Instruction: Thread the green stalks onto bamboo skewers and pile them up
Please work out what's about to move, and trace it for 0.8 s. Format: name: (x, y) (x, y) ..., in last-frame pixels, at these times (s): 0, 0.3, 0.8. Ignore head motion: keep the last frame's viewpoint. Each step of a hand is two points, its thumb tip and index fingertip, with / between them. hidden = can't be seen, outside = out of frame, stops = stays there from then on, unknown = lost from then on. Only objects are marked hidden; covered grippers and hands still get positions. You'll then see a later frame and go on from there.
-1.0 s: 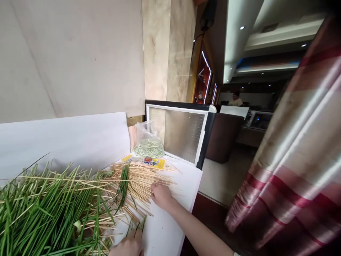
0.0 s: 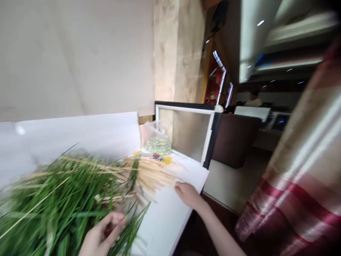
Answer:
bamboo skewer: (168, 178) (185, 210) (167, 219)
left hand: (123, 224)/(121, 226) (116, 242)/(112, 252) (100, 252)/(102, 243)
right hand: (174, 188)/(177, 193) (196, 222)/(200, 234) (177, 233)/(174, 237)

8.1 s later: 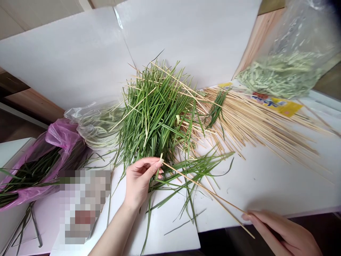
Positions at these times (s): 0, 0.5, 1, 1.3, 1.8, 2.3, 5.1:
bamboo skewer: hidden hidden hidden (209, 181) (238, 171) (238, 170) (191, 180)
green chive stalk: (150, 203) (147, 206) (163, 199) (162, 204) (183, 184) (173, 195) (166, 202)
left hand: (161, 164)/(160, 160) (165, 169)/(167, 163) (189, 189)/(193, 180) (196, 184)/(192, 158) (179, 179)/(179, 172) (150, 191)/(156, 189) (140, 159)/(140, 159)

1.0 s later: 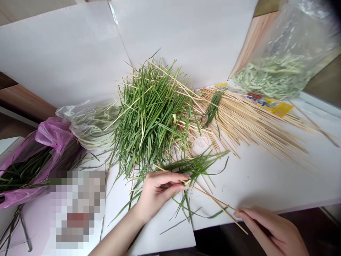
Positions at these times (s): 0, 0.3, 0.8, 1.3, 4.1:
bamboo skewer: hidden (205, 180) (233, 169) (233, 169) (187, 179)
green chive stalk: (159, 199) (158, 204) (179, 183) (169, 194) (162, 202)
left hand: (185, 188)/(189, 179) (192, 183)/(188, 157) (175, 178)/(175, 171) (146, 191)/(152, 189) (136, 159)/(136, 159)

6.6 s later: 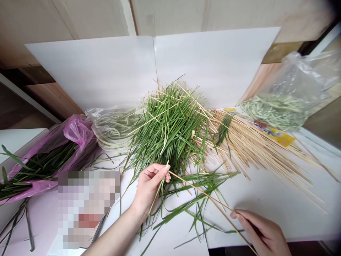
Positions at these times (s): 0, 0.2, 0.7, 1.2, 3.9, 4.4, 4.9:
bamboo skewer: (202, 192) (202, 192) (205, 191) (237, 196) hidden (223, 205) (230, 199)
green chive stalk: (176, 212) (175, 212) (189, 215) (203, 218) hidden (204, 220) (240, 240)
green chive stalk: (150, 206) (158, 210) (194, 214) (196, 214) hidden (197, 219) (227, 232)
green chive stalk: hidden hidden hidden hidden (181, 205) (188, 213) (214, 221)
left hand: (168, 168)/(168, 173) (177, 175)/(174, 181) (229, 203)/(221, 201) (205, 207)/(200, 196) (191, 172)/(189, 176) (200, 176)/(195, 180) (256, 205)/(239, 204)
right hand: (240, 218)/(233, 220) (240, 216)/(233, 219) (249, 219)/(241, 222) (277, 240)/(268, 238) unknown

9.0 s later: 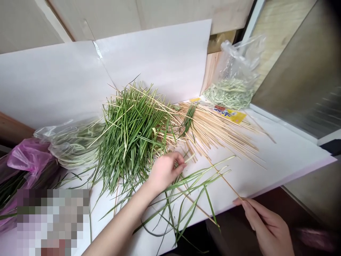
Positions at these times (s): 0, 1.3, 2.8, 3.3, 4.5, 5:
bamboo skewer: (221, 174) (195, 187) (196, 187) (196, 189) (216, 174) (206, 179)
green chive stalk: (192, 208) (185, 218) (185, 219) (186, 221) (192, 213) (190, 215)
green chive stalk: (184, 193) (167, 209) (168, 211) (169, 215) (176, 199) (172, 206)
green chive stalk: (178, 186) (161, 206) (162, 207) (163, 209) (171, 190) (167, 197)
green chive stalk: (157, 183) (149, 193) (151, 193) (155, 195) (169, 188) (165, 197)
green chive stalk: hidden hidden hidden hidden (171, 169) (156, 178)
left hand: (185, 165)/(182, 166) (157, 163)/(157, 167) (159, 166)/(157, 165) (167, 173)/(165, 173) (175, 154)/(174, 154) (156, 157)/(160, 156)
right hand: (241, 203)/(233, 204) (228, 209)/(221, 211) (230, 210)/(223, 212) (229, 209)/(222, 211) (239, 201)/(232, 203) unknown

